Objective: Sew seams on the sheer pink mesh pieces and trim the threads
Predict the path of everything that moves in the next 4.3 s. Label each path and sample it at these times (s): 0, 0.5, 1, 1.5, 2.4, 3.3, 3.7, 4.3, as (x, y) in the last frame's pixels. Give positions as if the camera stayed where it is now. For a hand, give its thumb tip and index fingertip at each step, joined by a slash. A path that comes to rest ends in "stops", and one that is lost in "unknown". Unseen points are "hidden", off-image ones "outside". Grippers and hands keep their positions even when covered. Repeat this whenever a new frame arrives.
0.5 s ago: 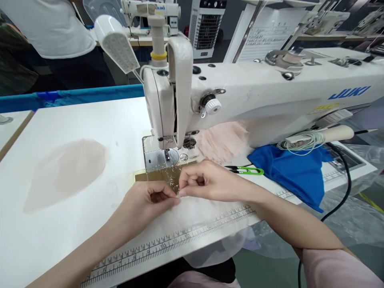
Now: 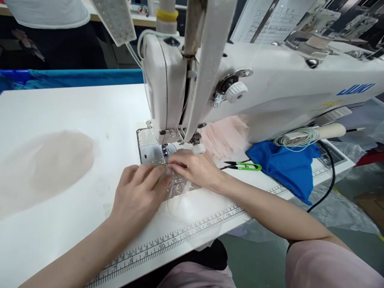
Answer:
sheer pink mesh piece: (180, 192) (178, 185) (180, 182) (179, 180) (175, 174) (173, 163) stops
left hand: (164, 180)/(169, 176) (166, 172)/(172, 168) (167, 178)/(174, 163) (167, 176)/(172, 164) (166, 178)/(174, 165) (173, 161)/(174, 172) (168, 157)/(172, 159) (170, 162)/(174, 170)
right hand: (172, 161)/(170, 166) (175, 164)/(172, 156) (177, 160)/(172, 155) (176, 160)/(171, 155) (180, 189)/(181, 178) (185, 158)/(178, 160) stops

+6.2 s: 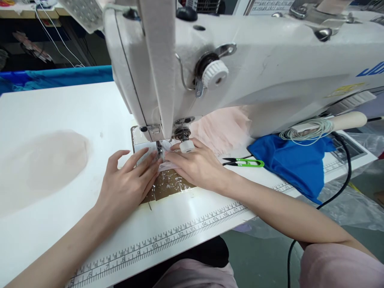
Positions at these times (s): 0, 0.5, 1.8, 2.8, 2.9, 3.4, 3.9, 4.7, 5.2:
sheer pink mesh piece: (164, 162) (163, 161) (160, 155) (158, 159) (151, 161) (156, 161) (152, 156) (146, 156) (153, 159)
left hand: (153, 172)/(165, 163) (154, 174)/(166, 164) (156, 167)/(161, 158) (153, 170)/(151, 152) (146, 162)/(147, 145) (160, 173)/(162, 159) (162, 175)/(164, 157) (154, 180)/(160, 172) (159, 166)/(157, 152)
right hand: (175, 159)/(167, 159) (174, 164)/(166, 160) (170, 161)/(167, 154) (181, 161)/(169, 161) (175, 169)/(165, 167) (178, 159)/(167, 157) (177, 159)/(166, 147) (178, 160)/(164, 162) (167, 153)/(164, 153)

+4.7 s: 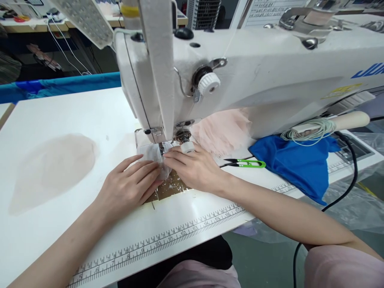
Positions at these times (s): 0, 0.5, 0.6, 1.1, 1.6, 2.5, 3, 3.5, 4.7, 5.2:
sheer pink mesh piece: (150, 157) (156, 160) (158, 159) (159, 158) (161, 162) (152, 153) (149, 152) (147, 149) (145, 147) (142, 144)
left hand: (157, 180)/(163, 173) (162, 166)/(160, 153) (164, 161)/(163, 153) (165, 156)/(162, 154) (161, 169)/(165, 162) (159, 175)/(168, 164) (159, 175)/(172, 163) (158, 174)/(169, 162) (165, 180)/(164, 165) (164, 174)/(163, 160)
right hand: (180, 160)/(166, 163) (169, 154)/(166, 154) (169, 150)/(168, 151) (169, 148)/(168, 151) (174, 164)/(173, 169) (173, 165)/(169, 168) (174, 164)/(169, 167) (174, 159)/(167, 162) (177, 160)/(167, 160) (177, 158)/(166, 156)

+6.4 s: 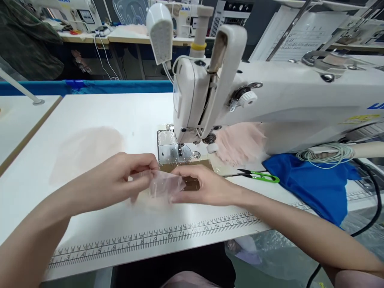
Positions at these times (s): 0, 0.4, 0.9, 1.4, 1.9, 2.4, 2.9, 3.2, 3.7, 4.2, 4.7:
sheer pink mesh piece: (157, 192) (105, 216) (61, 156) (86, 152) (83, 153) (82, 156) (78, 156) (86, 152) (92, 155) stops
left hand: (153, 176)/(151, 187) (100, 190)/(102, 189) (52, 117)/(59, 129) (81, 132)/(84, 133) (64, 131)/(71, 127) (64, 136)/(61, 128) (56, 162)/(42, 142) (67, 153)/(75, 146) unknown
right hand: (168, 201)/(165, 189) (130, 173)/(129, 195) (95, 137)/(91, 137) (114, 130)/(109, 126) (112, 129)/(108, 125) (116, 133)/(109, 126) (117, 132)/(110, 126) (118, 131)/(111, 125) (145, 164)/(131, 164) (270, 155)/(254, 139) (273, 155)/(257, 144)

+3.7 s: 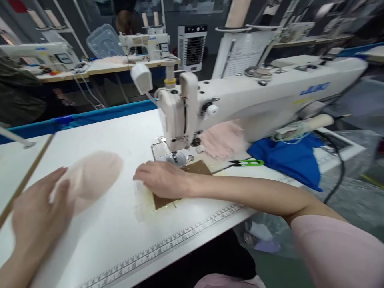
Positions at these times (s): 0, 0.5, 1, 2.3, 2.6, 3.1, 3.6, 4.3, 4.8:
sheer pink mesh piece: hidden (218, 138) (223, 136) (211, 220) (202, 221) (198, 229) (193, 227) (191, 225) (189, 222)
right hand: (149, 178)/(136, 181) (250, 145)/(234, 134) (251, 144)/(238, 138) (188, 187)/(212, 188) (197, 197)/(209, 190) (190, 204)/(185, 190) (195, 195)/(193, 191) (195, 187)/(191, 190) (192, 211)/(198, 198)

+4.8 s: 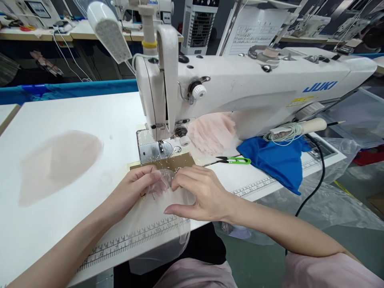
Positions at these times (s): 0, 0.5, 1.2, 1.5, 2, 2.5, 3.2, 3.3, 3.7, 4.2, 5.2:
sheer pink mesh piece: (161, 218) (159, 220) (154, 216) (156, 205) (163, 200) (163, 200) (165, 202) (164, 203) (166, 207) (173, 190) (175, 183)
left hand: (162, 171)/(162, 188) (159, 170)/(157, 188) (165, 170)/(150, 184) (157, 168)/(151, 172) (159, 170)/(160, 172) (160, 172)/(160, 173) (162, 175)/(166, 170) (162, 177)/(166, 178) (160, 172)/(158, 178) (163, 178)/(168, 168) (162, 171)/(170, 159)
right hand: (164, 208)/(175, 194) (191, 215)/(198, 228) (163, 180)/(167, 178) (167, 168)/(168, 170) (168, 171)/(164, 168) (168, 170)/(165, 170) (170, 172)/(171, 177) (173, 175)/(173, 182) (167, 166)/(167, 171) (166, 157)/(166, 161) (172, 160)/(171, 158)

